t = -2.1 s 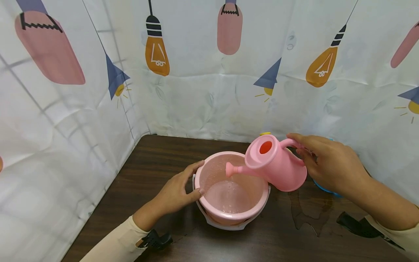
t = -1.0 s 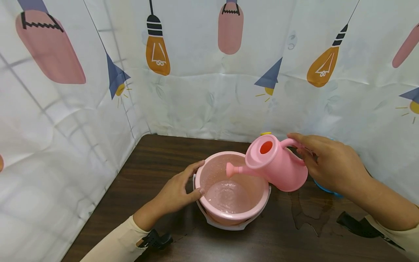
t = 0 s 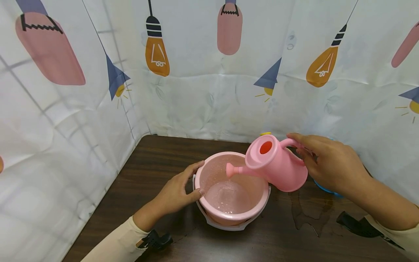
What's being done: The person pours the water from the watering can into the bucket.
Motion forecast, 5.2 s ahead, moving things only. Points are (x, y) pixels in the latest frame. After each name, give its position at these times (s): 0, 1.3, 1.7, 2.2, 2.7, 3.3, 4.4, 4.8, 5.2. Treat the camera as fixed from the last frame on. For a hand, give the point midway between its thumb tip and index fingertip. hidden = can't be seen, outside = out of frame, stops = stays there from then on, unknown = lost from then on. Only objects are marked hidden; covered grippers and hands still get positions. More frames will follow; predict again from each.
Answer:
pink watering can: (277, 164) (277, 164) (277, 164) (277, 164) (275, 164) (272, 164) (270, 164) stops
right hand: (290, 145) (292, 145) (291, 145) (291, 144) (288, 144) (284, 144) (280, 144) stops

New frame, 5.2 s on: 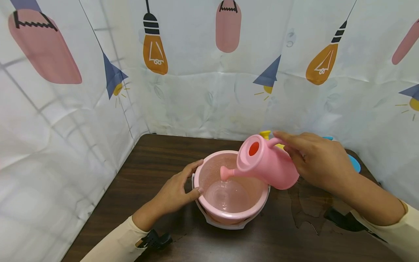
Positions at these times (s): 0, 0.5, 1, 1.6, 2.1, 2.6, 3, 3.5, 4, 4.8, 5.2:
pink watering can: (268, 164) (267, 164) (266, 164) (264, 165) (261, 165) (261, 165) (260, 165) (259, 165) (257, 166) (254, 167) (253, 166)
right hand: (277, 143) (275, 142) (272, 142) (268, 142) (265, 142) (261, 143) (260, 142) (259, 142) (255, 143) (249, 143) (248, 143)

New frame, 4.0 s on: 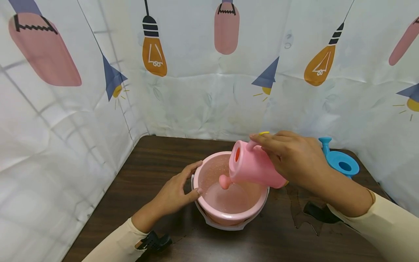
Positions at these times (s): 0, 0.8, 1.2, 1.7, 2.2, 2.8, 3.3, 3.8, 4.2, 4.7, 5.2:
pink watering can: (255, 167) (253, 167) (251, 167) (250, 168) (249, 168) (249, 168) stops
right hand: (253, 144) (248, 144) (247, 144) (244, 144) (242, 144) (241, 144) (241, 144) (240, 145) stops

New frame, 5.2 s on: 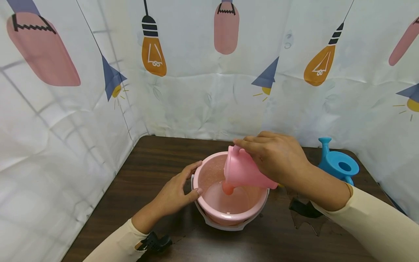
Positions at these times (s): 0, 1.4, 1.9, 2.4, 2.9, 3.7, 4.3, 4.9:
pink watering can: (246, 170) (277, 166) (285, 170) (297, 171) (310, 169) (323, 165) (317, 163) (312, 165)
right hand: (237, 146) (293, 151) (312, 164) (322, 173) (335, 179) (344, 182) (335, 180) (325, 181)

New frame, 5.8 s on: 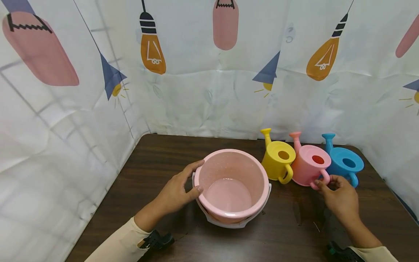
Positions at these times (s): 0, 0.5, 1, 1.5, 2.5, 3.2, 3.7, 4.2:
blue watering can: (343, 167) (343, 167) (343, 167) (343, 167) (343, 167) (343, 168) (345, 168) (353, 161)
right hand: (318, 182) (317, 183) (326, 182) (348, 181) (352, 184) (354, 186) (357, 185) (373, 181)

